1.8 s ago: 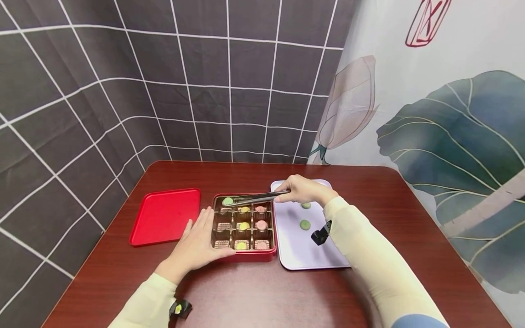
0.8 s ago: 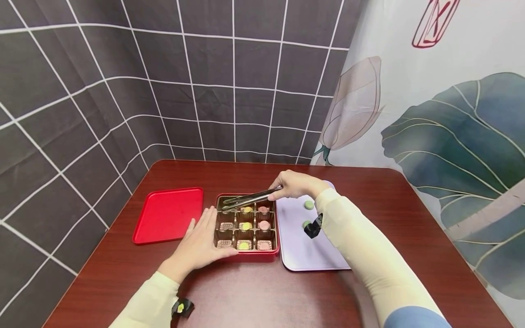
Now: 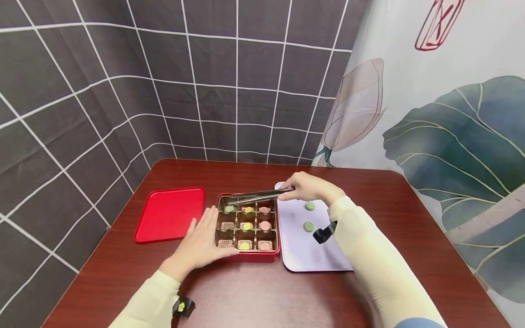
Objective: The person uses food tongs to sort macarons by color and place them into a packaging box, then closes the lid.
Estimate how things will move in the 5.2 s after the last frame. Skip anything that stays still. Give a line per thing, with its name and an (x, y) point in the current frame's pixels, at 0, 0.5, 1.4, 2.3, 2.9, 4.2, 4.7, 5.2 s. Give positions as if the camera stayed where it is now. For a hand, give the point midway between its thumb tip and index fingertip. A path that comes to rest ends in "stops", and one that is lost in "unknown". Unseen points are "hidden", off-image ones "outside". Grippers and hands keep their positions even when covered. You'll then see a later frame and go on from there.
metal food tongs: (262, 196) (305, 205) (348, 226) (348, 233) (347, 232) (335, 224) (311, 218) (282, 215)
green macaron: (308, 227) (308, 227) (308, 227) (308, 227) (310, 226) (298, 219) (272, 214) (244, 216)
right hand: (282, 199) (324, 211) (370, 239) (369, 245) (367, 244) (357, 235) (331, 225) (303, 222)

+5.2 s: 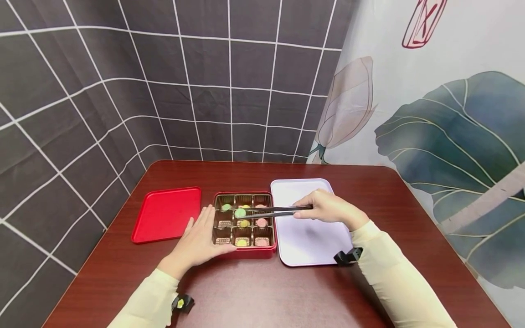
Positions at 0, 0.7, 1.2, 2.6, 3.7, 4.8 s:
metal food tongs: (277, 211) (257, 209) (251, 210) (259, 205) (335, 204) (339, 207)
green macaron: (240, 213) (224, 216) (220, 218) (225, 224) stops
right hand: (297, 217) (277, 215) (270, 215) (281, 211) (354, 214) (360, 219)

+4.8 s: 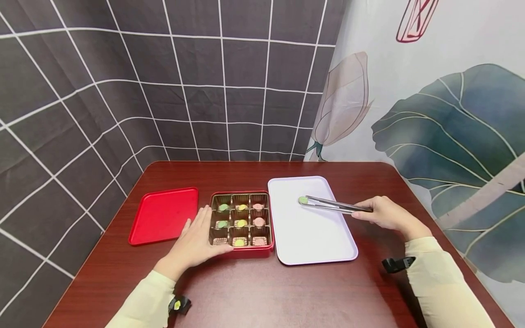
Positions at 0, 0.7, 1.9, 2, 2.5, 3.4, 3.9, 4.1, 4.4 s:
metal food tongs: (336, 205) (334, 206) (334, 205) (334, 204) (328, 205) (289, 214) (267, 222) (258, 224) (253, 225)
green macaron: (303, 200) (302, 200) (302, 198) (302, 198) (292, 200) (250, 215) (228, 228) (221, 232) (217, 234)
right hand: (357, 216) (353, 216) (354, 216) (354, 215) (347, 216) (310, 220) (289, 227) (281, 228) (274, 228)

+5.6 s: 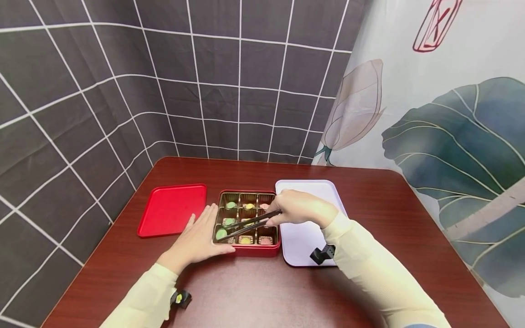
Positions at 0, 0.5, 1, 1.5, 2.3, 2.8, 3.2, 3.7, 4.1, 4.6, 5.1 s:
metal food tongs: (250, 224) (251, 225) (251, 226) (259, 221) (313, 209) (359, 205) (373, 208) (383, 210) stops
right hand: (271, 227) (270, 229) (272, 229) (281, 225) (334, 217) (378, 220) (392, 222) (401, 222) stops

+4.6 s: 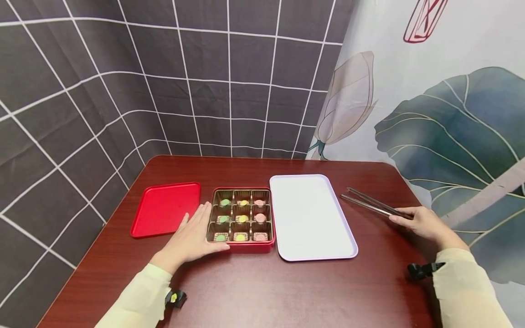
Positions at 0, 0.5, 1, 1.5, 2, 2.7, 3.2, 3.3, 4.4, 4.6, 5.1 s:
right hand: (397, 216) (397, 215) (396, 215) (394, 217) (396, 212) (306, 191) (221, 207) (212, 209) (177, 214) (178, 214) (180, 217)

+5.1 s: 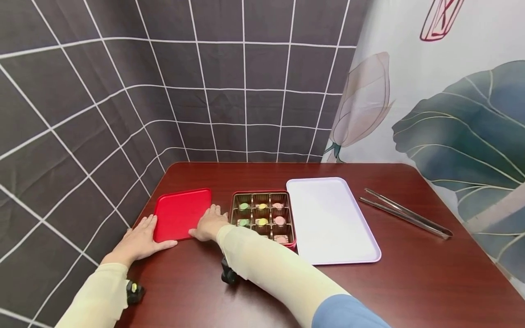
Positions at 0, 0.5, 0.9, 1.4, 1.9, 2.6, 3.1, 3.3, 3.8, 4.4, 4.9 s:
red square box lid: (182, 215) (180, 214) (177, 206) (180, 197) (199, 184) (248, 171) (267, 163) (270, 162) (267, 164) (271, 173) (275, 176)
left hand: (167, 230) (165, 229) (162, 220) (163, 211) (181, 199) (232, 190) (251, 183) (255, 183) (251, 182) (248, 185) (247, 184)
right hand: (200, 221) (199, 217) (197, 205) (203, 196) (225, 184) (276, 175) (293, 172) (296, 171) (290, 178) (297, 184) (308, 175)

